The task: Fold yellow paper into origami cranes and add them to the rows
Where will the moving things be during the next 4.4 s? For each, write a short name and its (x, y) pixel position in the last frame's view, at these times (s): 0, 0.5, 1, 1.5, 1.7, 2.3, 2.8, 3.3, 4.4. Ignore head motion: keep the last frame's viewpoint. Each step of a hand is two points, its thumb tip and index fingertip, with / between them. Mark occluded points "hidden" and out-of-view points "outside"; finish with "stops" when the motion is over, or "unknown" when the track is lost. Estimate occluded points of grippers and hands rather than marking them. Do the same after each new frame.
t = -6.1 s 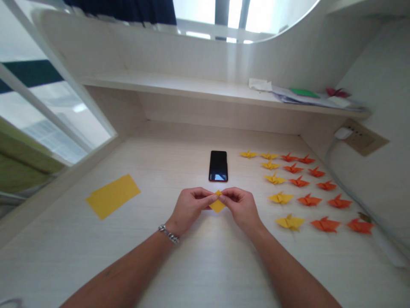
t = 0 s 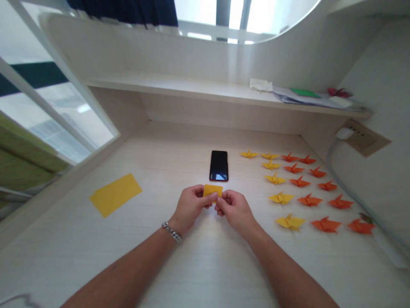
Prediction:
folded yellow origami paper: (213, 192) (216, 189) (217, 188) (214, 200) (215, 203) (216, 203) (214, 206) (213, 205) (211, 208)
left hand: (219, 197)/(217, 196) (215, 192)/(214, 198) (215, 190)/(211, 201) (217, 195)/(216, 197) (217, 196)/(217, 198) (215, 196)/(216, 194) (212, 199)/(214, 197) (211, 199)/(212, 196) (208, 200)/(211, 199)
right hand: (215, 198)/(217, 204) (218, 194)/(221, 201) (218, 194)/(220, 200) (216, 201)/(218, 201) (218, 196)/(222, 200) (219, 198)/(219, 199) (217, 201)/(215, 196) (217, 202)/(214, 195) (216, 207)/(214, 199)

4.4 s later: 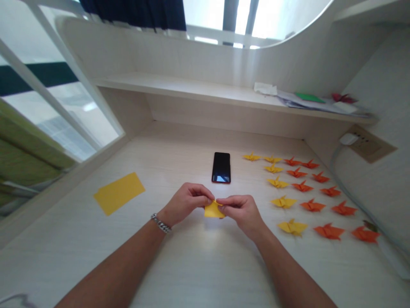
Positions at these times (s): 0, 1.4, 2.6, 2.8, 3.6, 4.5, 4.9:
left hand: (211, 201)/(214, 200) (219, 199)/(218, 192) (217, 198)/(217, 191) (218, 198)/(216, 192) (217, 195)/(211, 190) (215, 194)/(207, 188) (215, 194)/(215, 189)

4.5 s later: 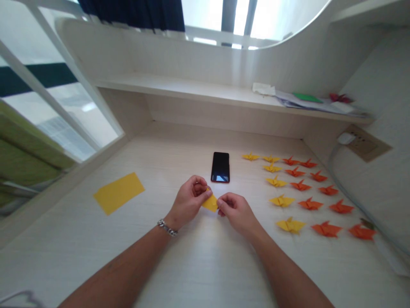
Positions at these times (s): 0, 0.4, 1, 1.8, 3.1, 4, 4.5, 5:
folded yellow origami paper: (210, 202) (214, 206) (210, 202) (213, 189) (215, 207) (217, 206) stops
left hand: (214, 193)/(206, 187) (214, 194)/(213, 188) (214, 194)/(207, 187) (220, 197)/(216, 189) (220, 202)/(218, 201) (218, 204)/(218, 205) (220, 206)/(220, 207) (219, 205)/(222, 203)
right hand: (218, 201)/(217, 206) (218, 202)/(217, 206) (219, 202)/(217, 207) (222, 194)/(220, 199) (223, 203)/(223, 200) (225, 202)/(224, 197) (224, 198)/(222, 199) (222, 200)/(221, 203)

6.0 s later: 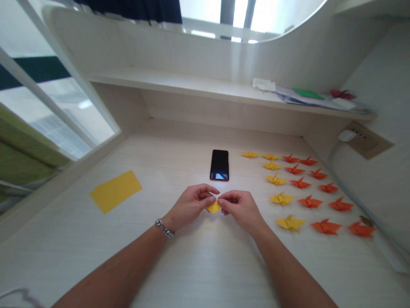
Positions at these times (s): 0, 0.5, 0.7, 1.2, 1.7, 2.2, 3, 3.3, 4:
left hand: (218, 199)/(220, 195) (219, 203)/(218, 195) (219, 204)/(218, 195) (219, 199)/(219, 194) (222, 201)/(220, 204) (220, 198)/(218, 203) (220, 200)/(219, 205) (217, 194)/(222, 202) (218, 202)/(218, 206)
right hand: (219, 202)/(217, 203) (221, 197)/(218, 200) (219, 200)/(217, 202) (221, 199)/(218, 200) (223, 198)/(223, 193) (225, 195)/(225, 201) (222, 199)/(221, 205) (224, 199)/(224, 204) (226, 206)/(222, 208)

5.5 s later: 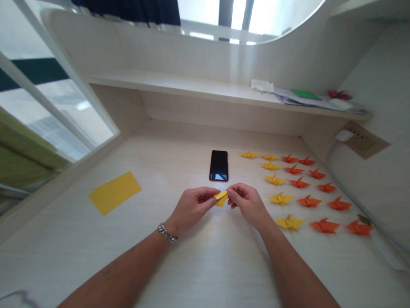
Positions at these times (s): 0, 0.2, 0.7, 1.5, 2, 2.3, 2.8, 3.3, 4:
left hand: (219, 199)/(222, 194) (218, 194)/(219, 192) (216, 190)/(214, 193) (219, 194)/(217, 198) (221, 197)/(220, 197) (216, 189)/(218, 193) (217, 191)/(218, 193) (218, 194)/(220, 194) (221, 201)/(222, 184)
right hand: (229, 191)/(227, 194) (214, 205)/(225, 183) (223, 192)/(222, 189) (224, 192)/(224, 193) (227, 193)/(222, 190) (225, 193)/(222, 191) (223, 197)/(220, 197) (225, 195)/(220, 193) (223, 191)/(220, 192)

